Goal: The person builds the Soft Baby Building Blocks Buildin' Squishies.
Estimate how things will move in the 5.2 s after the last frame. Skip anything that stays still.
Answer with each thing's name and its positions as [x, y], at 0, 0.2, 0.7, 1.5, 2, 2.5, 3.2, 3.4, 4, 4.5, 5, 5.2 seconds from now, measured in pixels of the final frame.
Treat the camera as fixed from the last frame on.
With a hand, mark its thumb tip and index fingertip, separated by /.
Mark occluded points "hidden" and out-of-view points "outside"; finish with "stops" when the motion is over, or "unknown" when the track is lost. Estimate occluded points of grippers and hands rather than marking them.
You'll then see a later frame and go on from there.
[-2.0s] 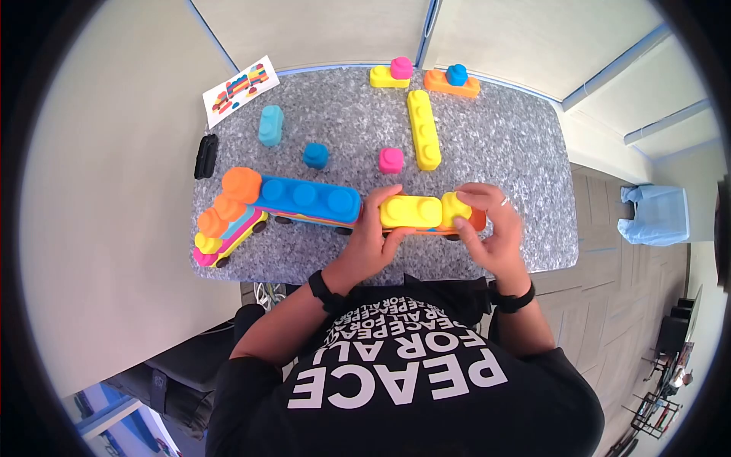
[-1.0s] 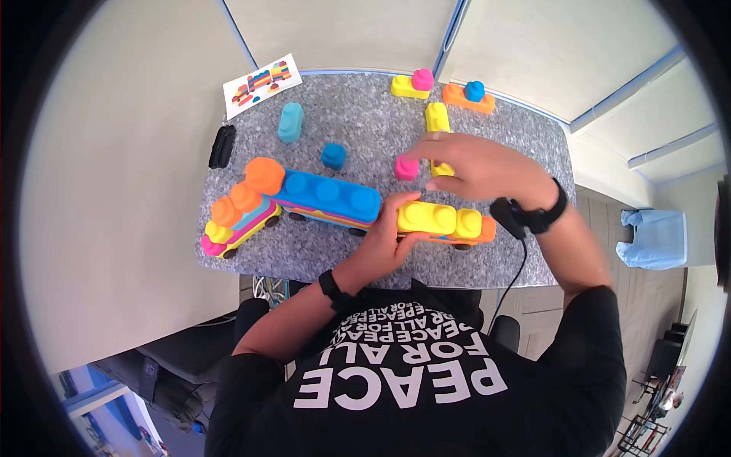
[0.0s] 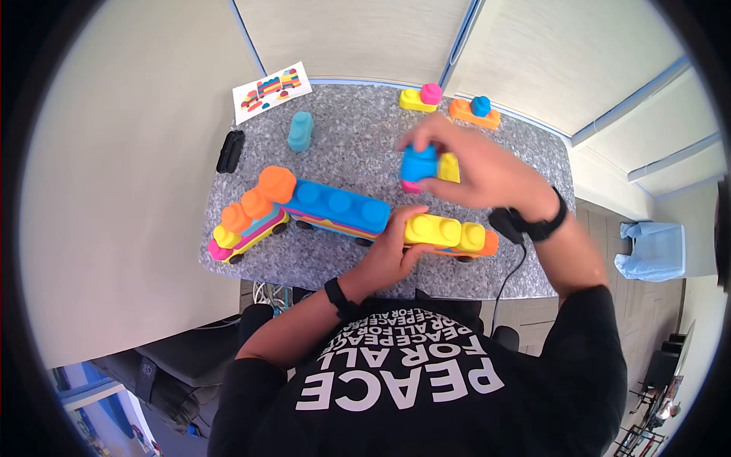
small blue single-stud block: [419, 163] [494, 192] [503, 240] [497, 239] [509, 248] [509, 248] [509, 248] [509, 248] [509, 248] [509, 248] hidden hidden
long yellow four-stud block: [448, 165] [448, 165] [448, 165] [448, 165] [448, 165] [456, 170] [480, 218] [480, 222] stops
left hand: [428, 247]/[419, 206] [428, 247]/[420, 206] [428, 247]/[419, 206] [426, 245]/[421, 206] [426, 247]/[420, 207] [425, 246]/[419, 205] [433, 245]/[418, 192] [434, 243]/[427, 192] [440, 244]/[430, 208] [443, 246]/[433, 209] [447, 245]/[445, 214] [445, 247]/[446, 217]
right hand: [427, 185]/[420, 156] [495, 214]/[490, 174] [493, 256]/[494, 229] [470, 256]/[490, 225] [486, 203]/[489, 170] [472, 189]/[477, 176] [512, 233]/[505, 224] [503, 242]/[503, 230] [471, 257]/[504, 233] [472, 256]/[503, 236] [472, 254]/[501, 239] [471, 255]/[500, 242]

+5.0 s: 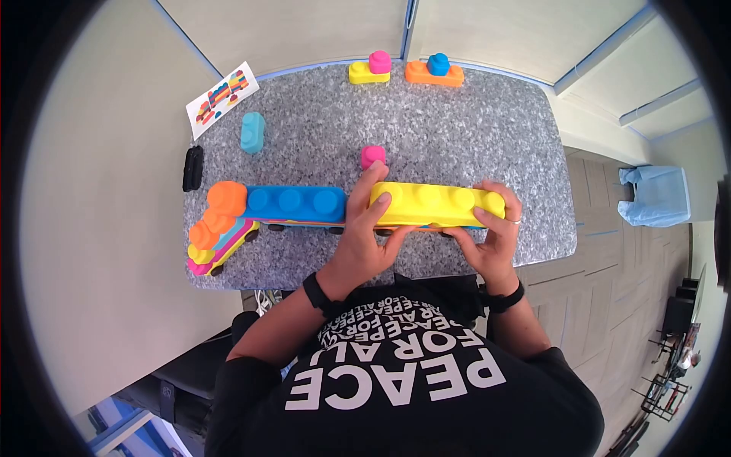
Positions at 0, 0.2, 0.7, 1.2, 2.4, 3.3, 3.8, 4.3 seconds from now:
long yellow four-stud block: [437, 202] [438, 205] [437, 207] [419, 203] [435, 226] stops
light blue two-stud block: [252, 133] [252, 133] [252, 133] [252, 133] [241, 98] [441, 197] [442, 198] [437, 201]
left hand: [412, 225]/[393, 195] [412, 228]/[395, 198] [406, 250]/[408, 223] [325, 247]/[324, 198] [219, 116]/[229, 99] [411, 221]/[436, 199] [411, 226]/[438, 189] [412, 233]/[434, 201]
right hand: [445, 231]/[471, 211] [444, 231]/[471, 214] [475, 215]/[478, 197] [459, 207]/[459, 195] [507, 220]/[520, 181] [451, 218]/[468, 177] [456, 220]/[464, 176] [452, 218]/[459, 181]

